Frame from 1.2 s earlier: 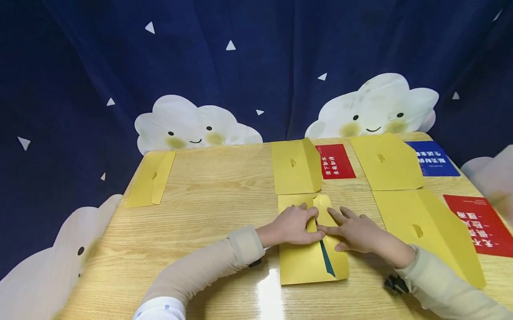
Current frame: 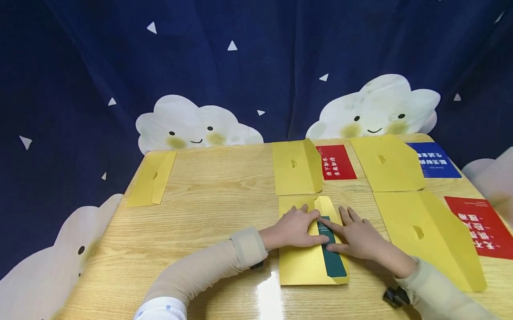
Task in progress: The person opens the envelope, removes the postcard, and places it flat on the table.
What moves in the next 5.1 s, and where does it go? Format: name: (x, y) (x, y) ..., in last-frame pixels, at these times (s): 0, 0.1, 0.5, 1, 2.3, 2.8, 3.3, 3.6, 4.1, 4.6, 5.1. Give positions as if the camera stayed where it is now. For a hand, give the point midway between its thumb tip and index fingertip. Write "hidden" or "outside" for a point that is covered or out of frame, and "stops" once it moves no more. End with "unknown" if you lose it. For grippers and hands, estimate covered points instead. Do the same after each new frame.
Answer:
dark green postcard: (330, 246) (332, 245) (337, 242) (336, 239) (343, 238) (350, 236) (358, 230) (362, 228) (368, 225) (367, 224) (358, 225)
left hand: (325, 231) (325, 231) (324, 231) (325, 231) (324, 233) (321, 233) (321, 233) (321, 235) (318, 237) (318, 240) unknown
right hand: (325, 232) (328, 232) (336, 229) (335, 224) (344, 227) (353, 222) (362, 216) (367, 213) (374, 211) (373, 210) (366, 216)

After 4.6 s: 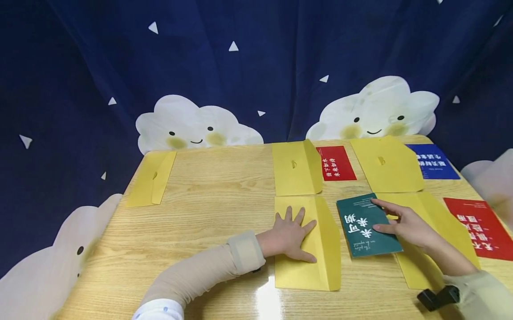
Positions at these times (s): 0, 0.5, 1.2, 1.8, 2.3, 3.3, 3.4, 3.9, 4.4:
right hand: (373, 211) (366, 217) (366, 217) (354, 221) (328, 216) (269, 185) (262, 185) (233, 187) (211, 186)

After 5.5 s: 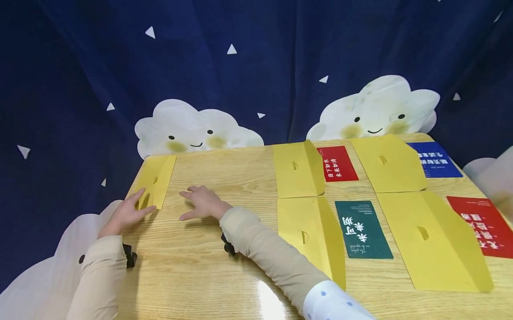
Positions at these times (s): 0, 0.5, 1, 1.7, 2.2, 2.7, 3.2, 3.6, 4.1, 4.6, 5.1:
yellow envelope: (153, 181) (159, 183) (167, 184) (168, 186) (171, 187) (173, 189) (178, 191) (181, 193) (185, 195) (190, 196) (196, 198)
left hand: (152, 197) (151, 196) (156, 198) (159, 203) (164, 205) (166, 209) (171, 212) (174, 214) (178, 216) (183, 216) (189, 218)
right hand: (182, 205) (179, 207) (176, 221) (179, 222) (184, 222) (187, 223) unknown

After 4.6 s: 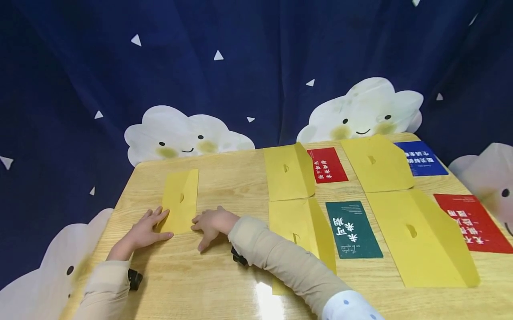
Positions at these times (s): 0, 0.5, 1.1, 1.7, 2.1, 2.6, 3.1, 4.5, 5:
yellow envelope: (180, 201) (185, 203) (192, 204) (199, 206) (202, 208) (205, 210) stops
left hand: (174, 222) (180, 224) (187, 226) unknown
right hand: (197, 239) (205, 240) (213, 242) (220, 245) (224, 249) (220, 216) (219, 212) unknown

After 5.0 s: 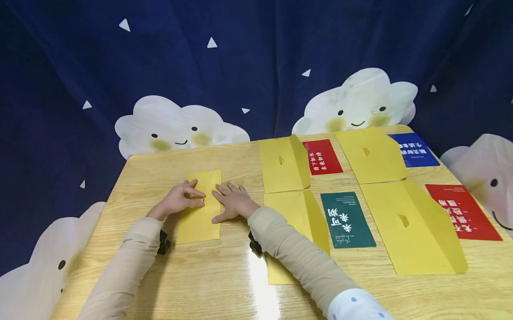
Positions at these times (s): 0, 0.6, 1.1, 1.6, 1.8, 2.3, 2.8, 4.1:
left hand: (208, 201) (206, 201) (206, 201) (205, 201) (206, 201) (207, 202) (211, 200) (218, 194)

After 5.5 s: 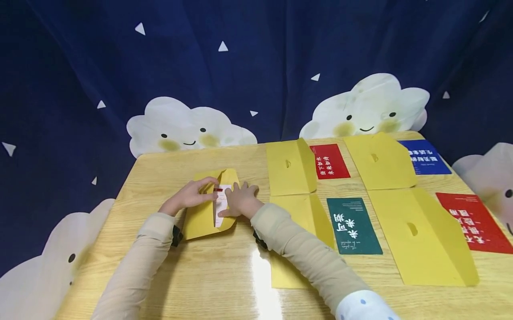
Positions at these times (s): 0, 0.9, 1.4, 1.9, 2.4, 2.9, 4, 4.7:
white postcard with red header: (223, 204) (227, 203) (229, 202) (230, 201) (231, 199) (233, 198) (248, 191) (258, 189)
right hand: (224, 202) (231, 199) (236, 197) (238, 198) (239, 195) (242, 196) (259, 186) (270, 182)

